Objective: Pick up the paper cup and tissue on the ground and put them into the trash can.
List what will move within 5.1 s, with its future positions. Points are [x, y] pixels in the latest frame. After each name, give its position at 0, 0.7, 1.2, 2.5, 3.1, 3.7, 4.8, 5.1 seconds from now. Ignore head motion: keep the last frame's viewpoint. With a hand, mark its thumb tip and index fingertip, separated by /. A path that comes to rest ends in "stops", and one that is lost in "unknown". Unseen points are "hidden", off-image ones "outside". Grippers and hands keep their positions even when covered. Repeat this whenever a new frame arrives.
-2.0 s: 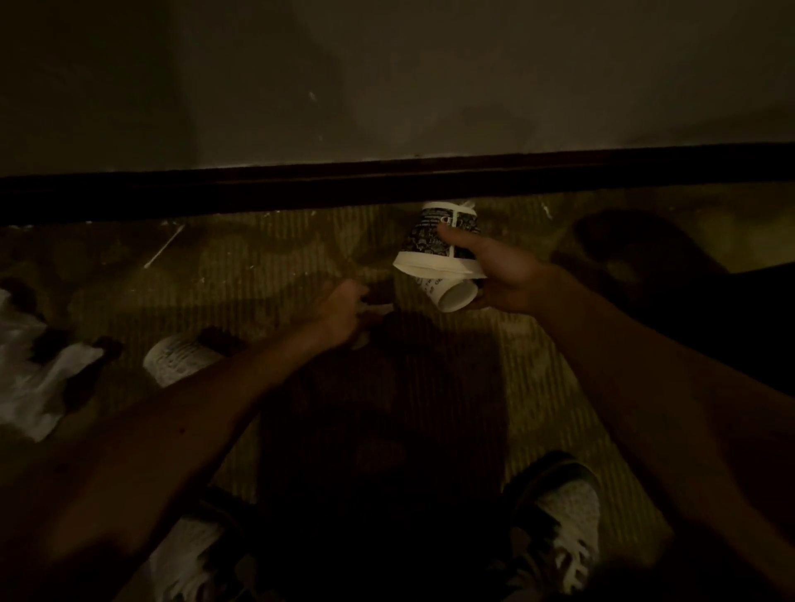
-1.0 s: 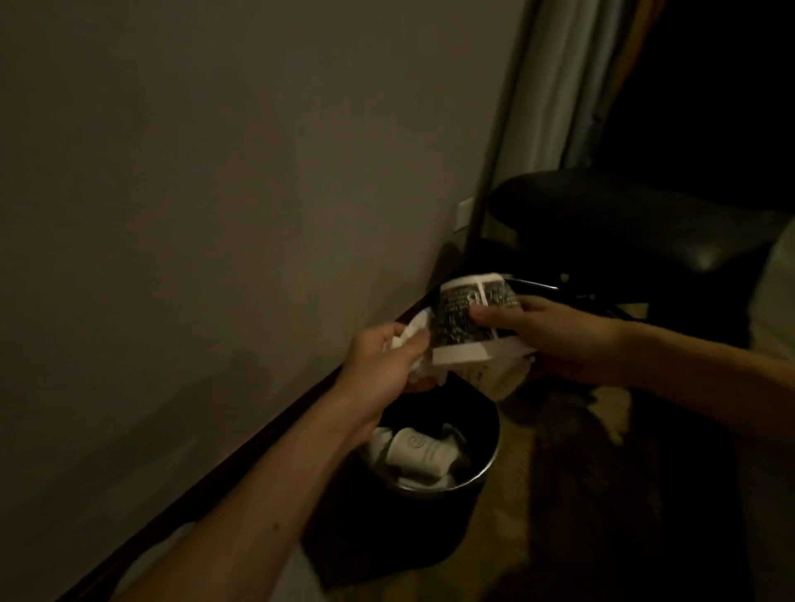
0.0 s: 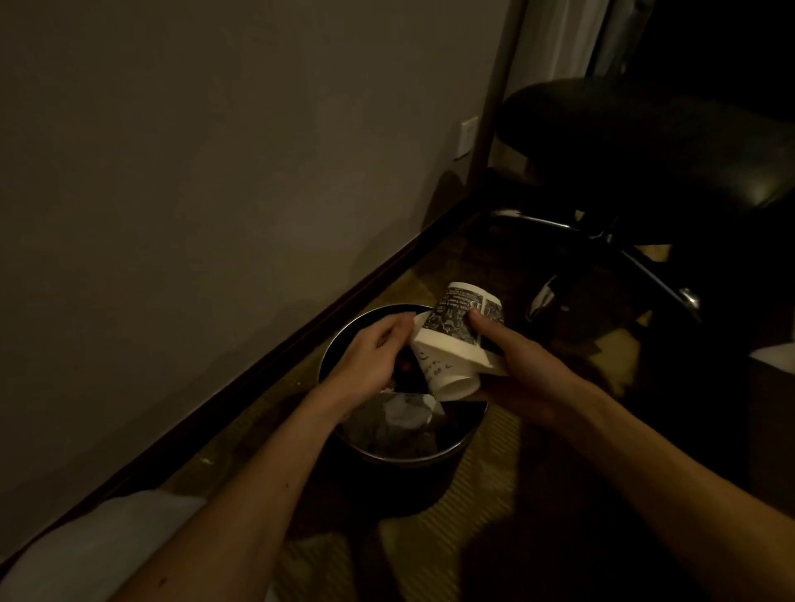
black patterned paper cup: [462, 325] [444, 337] [420, 375] hidden hidden hidden hidden hidden
small white printed paper cup: [447, 374] [368, 356] hidden hidden hidden hidden hidden hidden
left hand: [410, 314]/[424, 313] [381, 364]/[369, 371] [401, 361]/[405, 335] unknown
right hand: [469, 315]/[441, 327] [448, 330]/[443, 327] [418, 370]/[405, 335] outside outside outside outside outside

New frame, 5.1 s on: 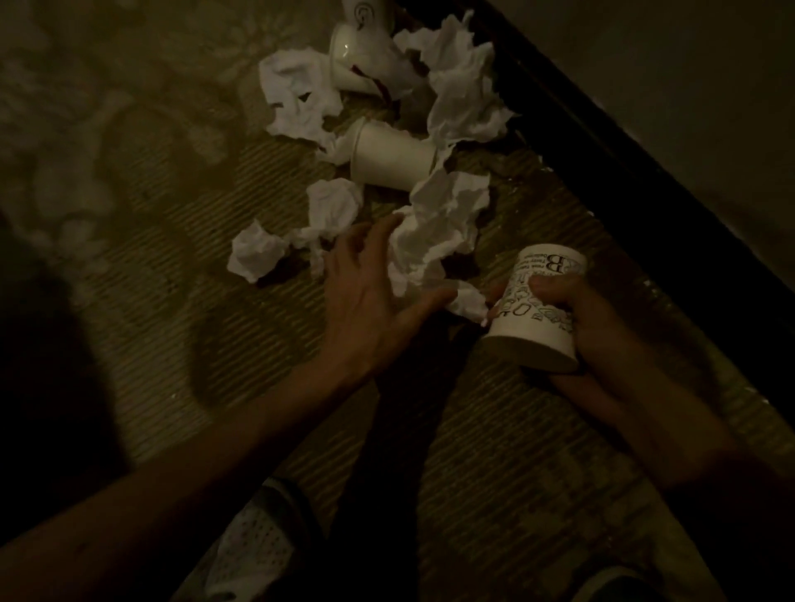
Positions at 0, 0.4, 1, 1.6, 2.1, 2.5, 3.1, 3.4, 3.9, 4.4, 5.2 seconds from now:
white paper cup with black doodles: [538, 308] [545, 316] [509, 315] [426, 299] [424, 291] [449, 288] hidden hidden hidden hidden hidden
long crumpled white tissue: [437, 238] [449, 255] [457, 299] hidden hidden hidden hidden hidden hidden hidden hidden
balled white tissue with a twisted tail: [333, 209] [333, 209] [333, 209] [333, 209] [332, 209] [367, 232] hidden hidden hidden hidden hidden
left hand: [454, 287]/[403, 219] [445, 299]/[421, 307] [445, 330]/[449, 308] [277, 242]/[271, 216] [303, 205]/[305, 233] [385, 253]/[357, 244] unknown
right hand: [526, 291]/[496, 284] [539, 294]/[510, 291] [497, 292]/[477, 296] [409, 284]/[418, 280] [407, 278]/[417, 280] [430, 273]/[431, 283] unknown

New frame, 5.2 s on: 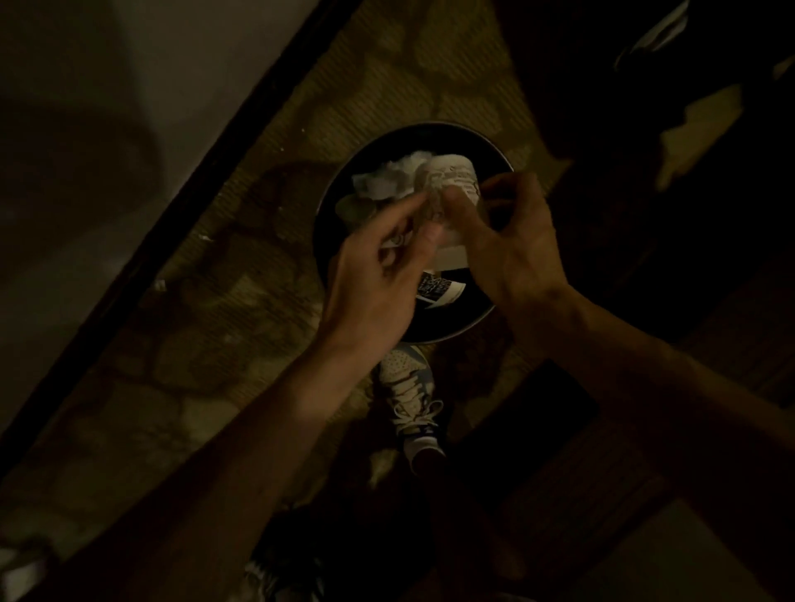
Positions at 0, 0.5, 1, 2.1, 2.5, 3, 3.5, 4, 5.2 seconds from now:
white paper cup with black doodles: [447, 205] [407, 240] [96, 572] hidden hidden hidden hidden hidden hidden
left hand: [432, 223]/[427, 189] [385, 224]/[391, 207] outside outside outside outside outside outside outside
right hand: [452, 180]/[479, 179] [426, 228]/[422, 219] outside outside outside outside outside outside/[23, 594] outside

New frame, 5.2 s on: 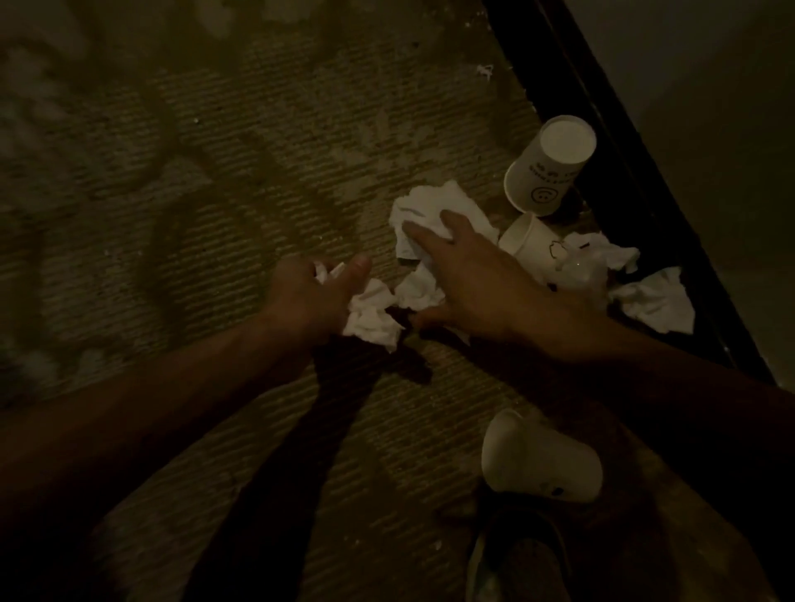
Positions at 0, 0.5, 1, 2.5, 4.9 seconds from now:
large crumpled white tissue: [368, 310] [393, 316] [515, 336] [555, 292] hidden
crumpled white tissue: [420, 288] [407, 270] hidden hidden hidden
broad crumpled white tissue: [437, 213] [404, 298] hidden hidden hidden
small white tissue piece: [657, 300] [657, 300] [631, 289] hidden hidden
small white tissue scrap: [602, 252] [602, 252] [602, 252] [547, 261] hidden
clear plastic wrapper: [581, 276] [581, 276] [581, 276] [615, 298] hidden
left hand: [361, 256]/[357, 286] [389, 212]/[413, 253] [541, 263]/[539, 294] [588, 213]/[619, 247] unknown
right hand: [410, 321]/[405, 226] [386, 281]/[405, 256] [600, 298]/[593, 274] [620, 244]/[618, 224] unknown

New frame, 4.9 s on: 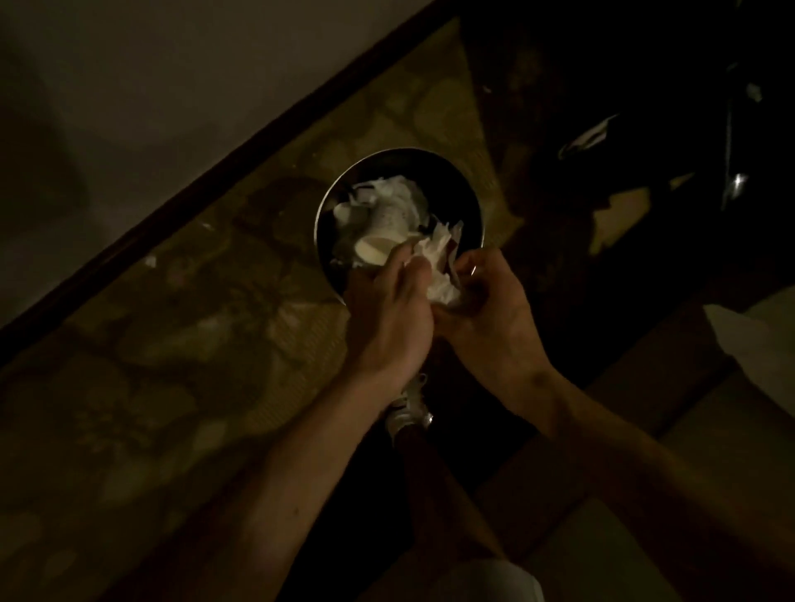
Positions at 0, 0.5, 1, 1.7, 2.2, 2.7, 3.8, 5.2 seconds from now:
large crumpled white tissue: [435, 263] [416, 222] [406, 221] stops
right hand: [413, 311]/[441, 271] [419, 241]/[423, 224] [426, 244]/[446, 194] outside outside outside outside unknown

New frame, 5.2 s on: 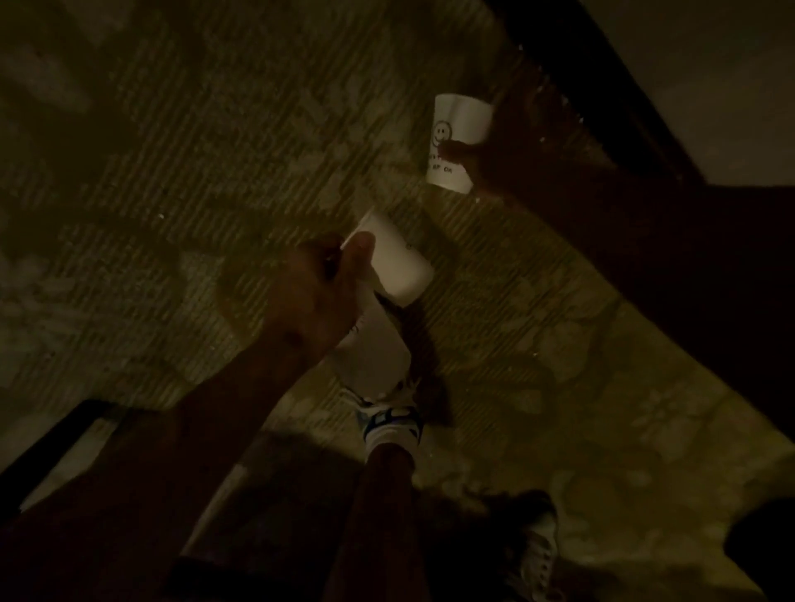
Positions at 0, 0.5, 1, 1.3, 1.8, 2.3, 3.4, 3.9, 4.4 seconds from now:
white paper cup with dark dot drawing: [369, 348] [354, 487] outside outside outside outside outside outside outside
white paper cup with outline drawing: [390, 258] [455, 407] hidden hidden outside outside outside outside outside
white paper cup with smiley face: hidden [576, 383] hidden outside outside outside outside outside outside
left hand: [361, 228]/[367, 268] [481, 394]/[448, 438] unknown

